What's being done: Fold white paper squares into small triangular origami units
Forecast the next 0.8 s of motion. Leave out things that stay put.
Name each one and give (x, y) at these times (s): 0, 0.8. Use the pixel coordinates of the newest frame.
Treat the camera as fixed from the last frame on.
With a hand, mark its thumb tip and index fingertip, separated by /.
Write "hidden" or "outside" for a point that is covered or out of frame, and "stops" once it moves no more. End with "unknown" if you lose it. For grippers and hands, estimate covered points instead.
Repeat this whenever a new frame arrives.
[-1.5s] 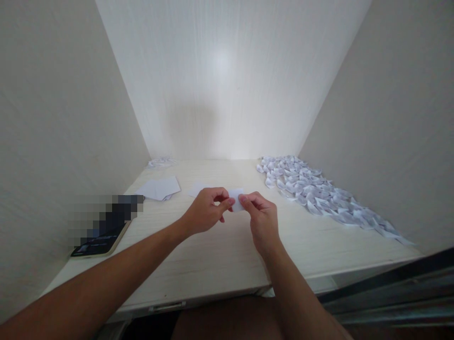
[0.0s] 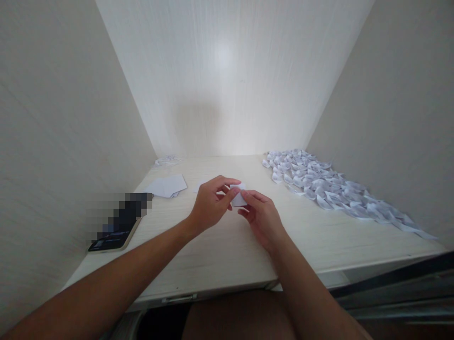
folded white paper: (239, 196) (244, 204)
left hand: (242, 189)/(240, 182) (246, 191)/(243, 195)

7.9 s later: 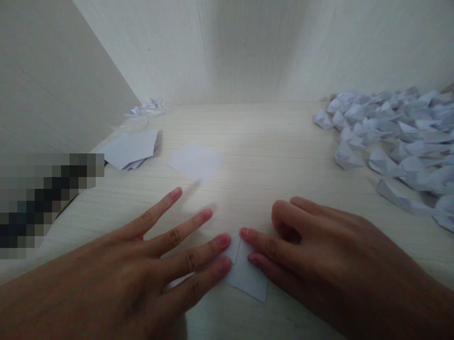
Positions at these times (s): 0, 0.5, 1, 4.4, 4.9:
folded white paper: (244, 269) (244, 257) (250, 245) (251, 251) (250, 247)
right hand: (257, 248)/(257, 248) (259, 237)/(245, 226) (253, 241)/(247, 218) (276, 255)/(262, 280) (271, 254)/(255, 270)

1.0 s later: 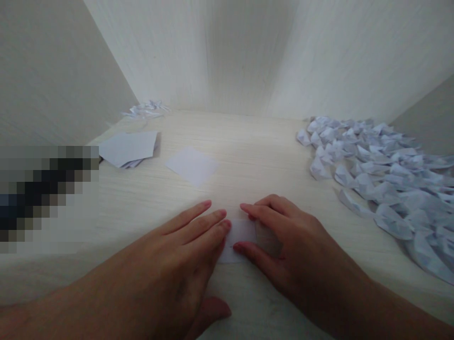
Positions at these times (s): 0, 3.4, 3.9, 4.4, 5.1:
folded white paper: (238, 239) (238, 244) (238, 241) (237, 242) (247, 261)
right hand: (241, 237)/(237, 217) (259, 247)/(246, 268) (255, 247)/(241, 260) (275, 280)/(241, 253) (257, 277)/(257, 237)

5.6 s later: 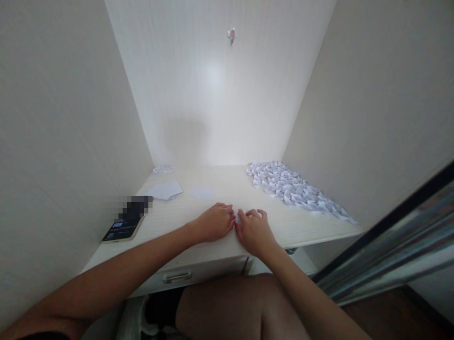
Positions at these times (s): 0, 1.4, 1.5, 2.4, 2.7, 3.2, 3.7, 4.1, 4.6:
folded white paper: (236, 217) (240, 210) (240, 198) (218, 191) stops
right hand: (237, 221)/(238, 210) (245, 212)/(249, 199) (243, 207)/(248, 196) (221, 193)/(218, 187) stops

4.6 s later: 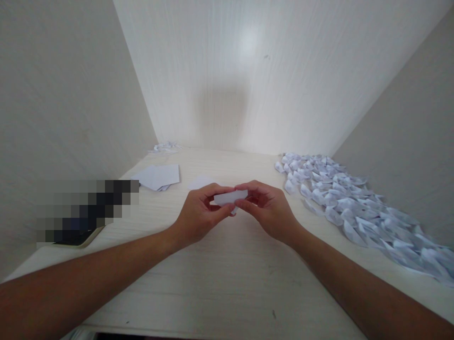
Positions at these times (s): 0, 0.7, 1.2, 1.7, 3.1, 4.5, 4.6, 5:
folded white paper: (231, 198) (231, 198) (231, 199) (230, 198) (232, 196) (237, 203) stops
left hand: (239, 206)/(238, 192) (238, 206)/(237, 184) (240, 208)/(239, 191) (239, 206)/(238, 191) (236, 209)/(236, 191) (230, 200)/(230, 201) (232, 201)/(231, 204) (233, 207)/(226, 210)
right hand: (235, 202)/(235, 189) (235, 205)/(237, 188) (235, 205)/(239, 186) (234, 204)/(238, 193) (240, 196)/(236, 196) (236, 202)/(237, 198) stops

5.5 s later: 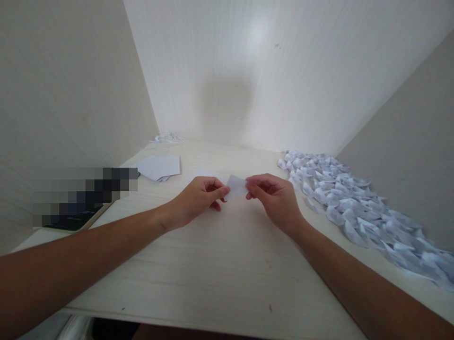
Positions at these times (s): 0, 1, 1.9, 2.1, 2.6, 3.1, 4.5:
folded white paper: (237, 187) (241, 187) (240, 181) (240, 178) (240, 177) (239, 180) (236, 183)
left hand: (235, 189)/(226, 195) (233, 191)/(233, 192) (230, 185)/(236, 179) (232, 188)/(235, 179) (235, 182)/(231, 181) (235, 181)/(225, 181) (240, 187)/(221, 178)

